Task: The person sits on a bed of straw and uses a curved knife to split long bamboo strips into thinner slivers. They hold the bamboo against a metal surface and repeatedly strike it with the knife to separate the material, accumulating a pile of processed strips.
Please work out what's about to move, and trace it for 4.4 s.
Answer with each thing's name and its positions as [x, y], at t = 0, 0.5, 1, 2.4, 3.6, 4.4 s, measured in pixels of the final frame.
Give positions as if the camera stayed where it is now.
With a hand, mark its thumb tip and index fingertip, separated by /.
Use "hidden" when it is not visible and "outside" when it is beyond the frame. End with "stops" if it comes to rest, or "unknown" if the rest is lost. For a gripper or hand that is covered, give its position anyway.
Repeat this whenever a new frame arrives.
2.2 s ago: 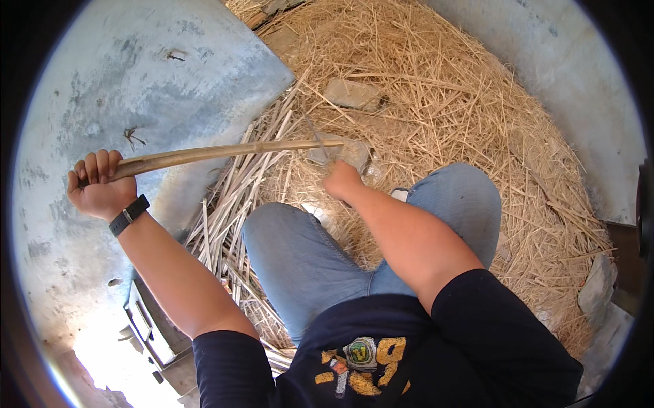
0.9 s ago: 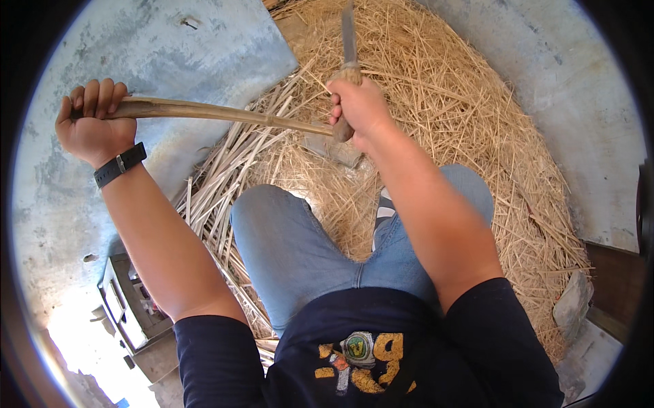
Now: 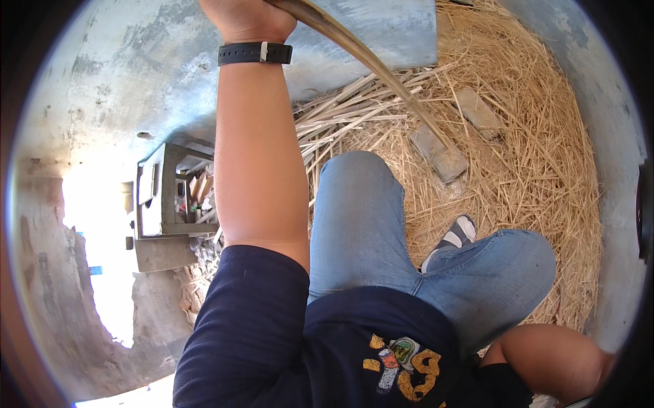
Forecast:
long bamboo strip: [363, 55] [378, 54] [376, 60] [373, 53] [407, 58] [384, 48]
right hand: [542, 221]/[552, 154] [385, 255]/[398, 189] [368, 297]/[381, 226] [377, 289]/[389, 233] unknown

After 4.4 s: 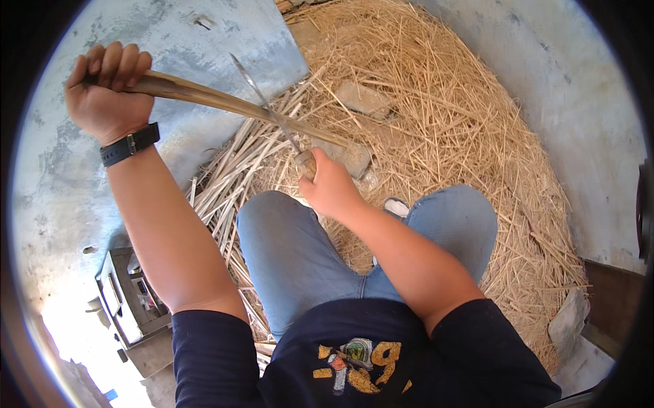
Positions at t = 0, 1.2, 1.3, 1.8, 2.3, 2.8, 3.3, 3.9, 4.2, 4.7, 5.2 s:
long bamboo strip: [225, 102] [233, 113] [233, 112] [257, 105] [292, 95] [209, 170] [290, 73] [271, 40] [241, 108] [228, 130] [240, 124]
curved knife with wooden handle: [286, 133] [330, 150] [329, 149] [329, 143] [329, 121] [348, 111] [350, 8] [314, 46] [344, 65] [344, 44] [340, 59]
left hand: [85, 60]/[96, 74] [80, 84]/[93, 99] [80, 81]/[93, 97] [86, 55]/[100, 75] [111, 9]/[123, 40] [36, 257]/[57, 259] [145, 205]/[119, 201] [206, 155]/[203, 161] [179, 210]/[169, 227] [180, 235]/[172, 253] [187, 236]/[179, 254]
right hand: [313, 182]/[317, 161] [324, 178]/[332, 169] [323, 177]/[330, 171] [315, 170]/[319, 172] [309, 139]/[309, 141] [327, 128]/[325, 131] [308, 55]/[316, 36] [353, 88]/[352, 60] [371, 96]/[378, 85] [357, 88]/[364, 77] [355, 95]/[364, 86]

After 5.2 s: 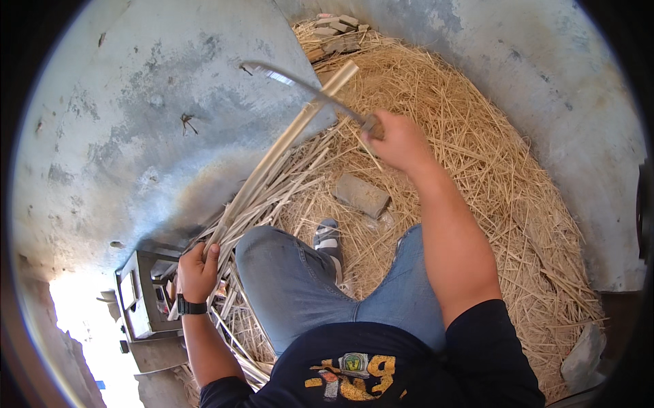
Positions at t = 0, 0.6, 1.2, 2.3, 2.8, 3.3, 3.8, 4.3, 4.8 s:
long bamboo strip: [270, 161] [270, 166] [264, 168] [261, 160] [271, 168] [261, 154] [239, 146] [269, 147] [270, 149]
curved knife with wooden handle: [348, 112] [366, 93] [355, 101] [349, 102] [359, 96] [375, 90] [408, 86] [285, 159] [320, 123]
left hand: [217, 244]/[207, 259] [210, 251]/[198, 265] [211, 248]/[200, 260] [206, 250]/[198, 266] [215, 256]/[202, 274] [201, 262]/[197, 275] [203, 232]/[195, 248] [233, 205]/[219, 214] [239, 214]/[227, 226]
right hand: [359, 142]/[367, 134] [368, 126]/[377, 118] [367, 133]/[372, 126] [364, 137]/[367, 129] [358, 137]/[359, 123] [365, 124]/[371, 114] [385, 112]/[395, 108] [318, 174]/[324, 161] [328, 161]/[329, 148]

